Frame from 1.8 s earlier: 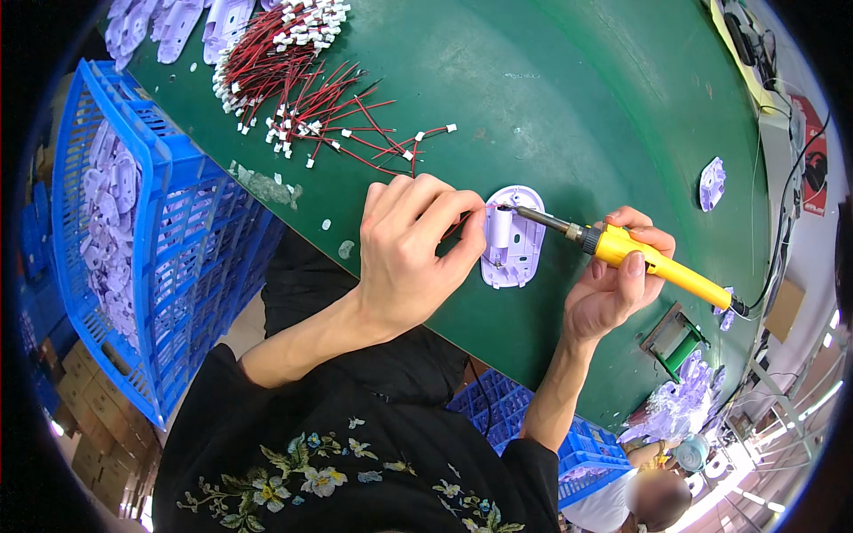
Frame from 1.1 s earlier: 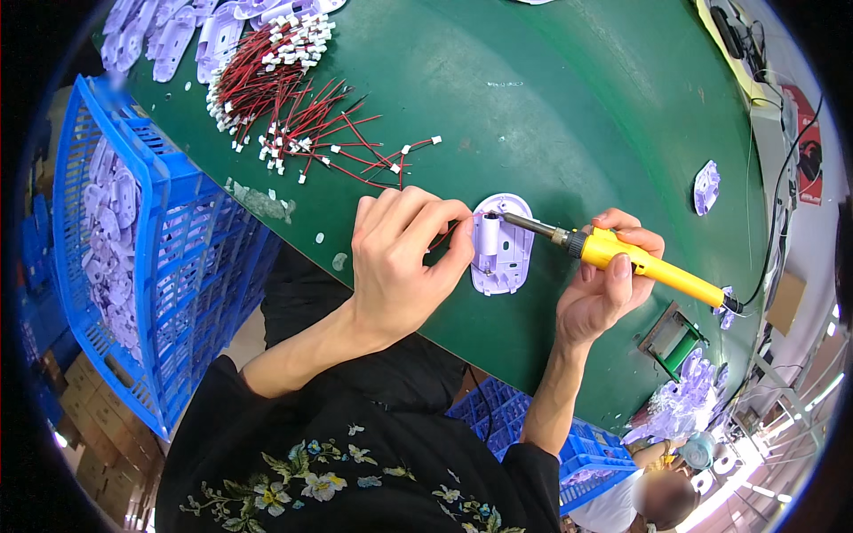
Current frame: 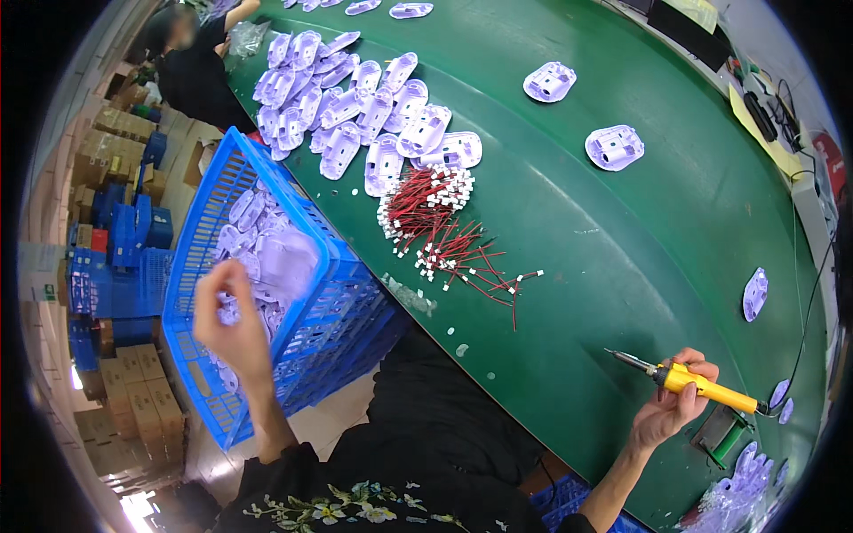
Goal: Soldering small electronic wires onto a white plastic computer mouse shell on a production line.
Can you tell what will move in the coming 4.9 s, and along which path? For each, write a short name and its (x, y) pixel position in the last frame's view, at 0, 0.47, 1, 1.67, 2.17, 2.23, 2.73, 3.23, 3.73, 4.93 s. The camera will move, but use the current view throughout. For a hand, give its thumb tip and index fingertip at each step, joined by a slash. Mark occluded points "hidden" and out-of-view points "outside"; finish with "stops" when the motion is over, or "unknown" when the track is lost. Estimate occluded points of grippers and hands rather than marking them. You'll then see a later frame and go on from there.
yellow soldering iron: (688, 382) (678, 374) (689, 377) (669, 360) (671, 361) (669, 360) (663, 361) (662, 361) (662, 362) (651, 337)
white plastic mouse shell: (424, 131) (425, 127) (577, 310) (572, 314) (572, 314) (572, 314) (572, 314) (572, 314) (572, 314) (545, 338)
red and black wire with white connector: hidden hidden hidden (513, 312) (552, 347) (553, 346) (554, 348) (549, 349) (548, 349) (535, 343)
left hand: (252, 273)/(246, 265) (429, 133)/(404, 122) (557, 323)/(570, 308) (503, 300)/(510, 298) (547, 349)/(555, 335) (548, 350)/(553, 336) (551, 351)/(557, 344) (555, 347)/(558, 343) (555, 346)/(559, 341) (523, 352)/(525, 345)
right hand: (690, 383)/(692, 366) (682, 374)/(685, 359) (713, 381)/(700, 365) (672, 355)/(677, 344) (690, 358)/(679, 345) (686, 358)/(678, 345) (663, 357)/(675, 345) (663, 357)/(675, 345) (663, 360)/(675, 346) (656, 331)/(660, 319)

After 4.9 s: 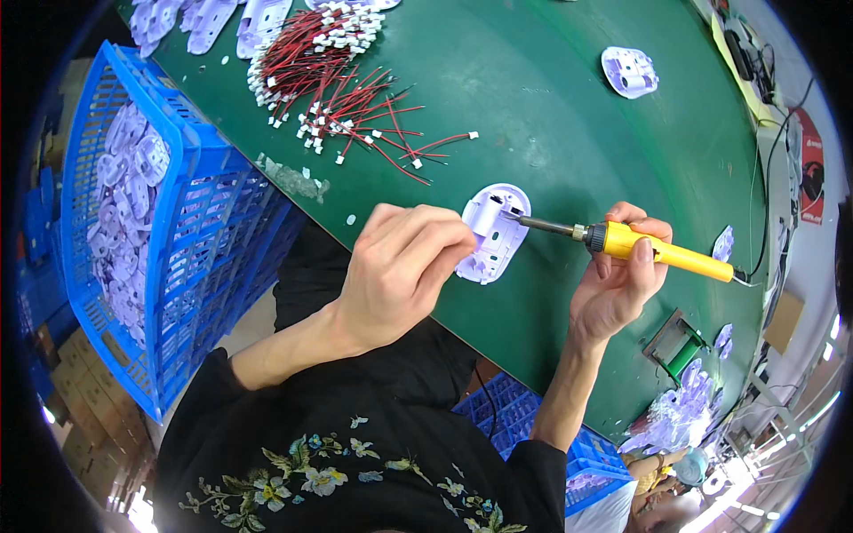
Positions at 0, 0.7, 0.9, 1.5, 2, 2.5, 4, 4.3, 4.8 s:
yellow soldering iron: (630, 244) (623, 227) (622, 229) (619, 230) (617, 230) (638, 242) (674, 276) (673, 280) (660, 275)
white plastic mouse shell: outside outside outside outside outside outside outside (627, 33) (522, 183)
red and black wire with white connector: (477, 240) (486, 195) (485, 195) (485, 190) (485, 190) (480, 191) hidden hidden hidden
left hand: (460, 251)/(466, 243) (470, 202)/(473, 196) (468, 200)/(471, 195) (469, 194)/(472, 191) (469, 194)/(467, 193) (466, 194)/(465, 194) (565, 49)/(562, 6) (589, 38)/(587, 16) (442, 180)/(472, 133)
right hand: (641, 238)/(638, 223) (633, 221)/(632, 214) (632, 222)/(632, 215) (628, 225)/(633, 213) (628, 224)/(633, 214) (653, 241)/(651, 224) (686, 277)/(680, 260) (679, 275)/(677, 260) (672, 274)/(667, 256)

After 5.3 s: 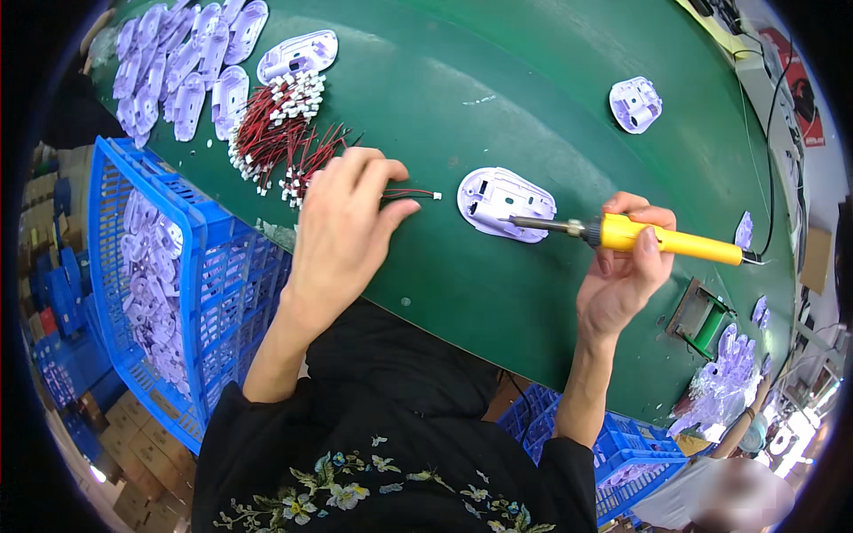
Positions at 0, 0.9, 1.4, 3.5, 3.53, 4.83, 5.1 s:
yellow soldering iron: (629, 235) (608, 213) (604, 207) (597, 210) (608, 211) (621, 225) (618, 226)
white plastic mouse shell: (507, 204) (507, 204) (507, 204) (507, 204) (507, 204) (482, 196) (480, 194)
red and black wire with white connector: (407, 193) (423, 233) (438, 219) (432, 228) (432, 229) (441, 232) (440, 230)
left hand: (395, 196)/(389, 186) (419, 240)/(412, 236) (431, 230)/(427, 223) (432, 232)/(425, 229) (432, 232)/(424, 229) (465, 241)/(470, 227) (462, 240)/(467, 227)
right hand: (642, 230)/(639, 213) (622, 204)/(617, 190) (616, 196)/(612, 186) (603, 214)/(611, 180) (619, 216)/(620, 181) (627, 214)/(627, 204) (624, 217)/(626, 205)

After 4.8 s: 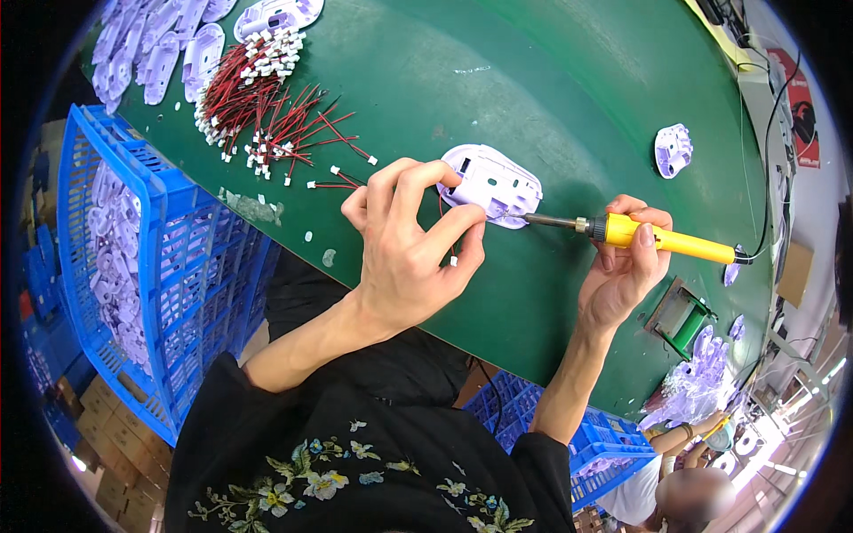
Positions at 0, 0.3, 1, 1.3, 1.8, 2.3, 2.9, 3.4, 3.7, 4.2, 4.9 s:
yellow soldering iron: (632, 233) (629, 234) (628, 237) (624, 234) (622, 234) (622, 236) (620, 234) (644, 240) (643, 240) (658, 252) (699, 267)
white plastic mouse shell: (490, 185) (489, 183) (487, 181) (488, 182) (489, 181) (489, 181) (486, 180) (487, 180) (486, 179) (495, 181) (586, 64)
red and black wire with white connector: (444, 220) (442, 218) (442, 217) (443, 218) (442, 217) (442, 216) (441, 216) (441, 215) (438, 214) (463, 225) (537, 65)
left hand: (468, 232)/(477, 219) (465, 230)/(474, 218) (468, 228)/(472, 215) (467, 229)/(474, 214) (468, 225)/(475, 214) (468, 225)/(476, 212) (464, 225)/(475, 210) (466, 225)/(474, 212) (463, 229)/(471, 205) (453, 259)/(463, 239) (553, 68)/(560, 44)
right hand: (641, 224)/(639, 213) (638, 227)/(638, 213) (637, 231)/(638, 213) (633, 230)/(636, 211) (629, 230)/(634, 211) (627, 230)/(633, 212) (627, 229)/(635, 212) (660, 236)/(657, 218) (657, 236)/(655, 218) (669, 253)/(663, 234) (714, 269)/(700, 256)

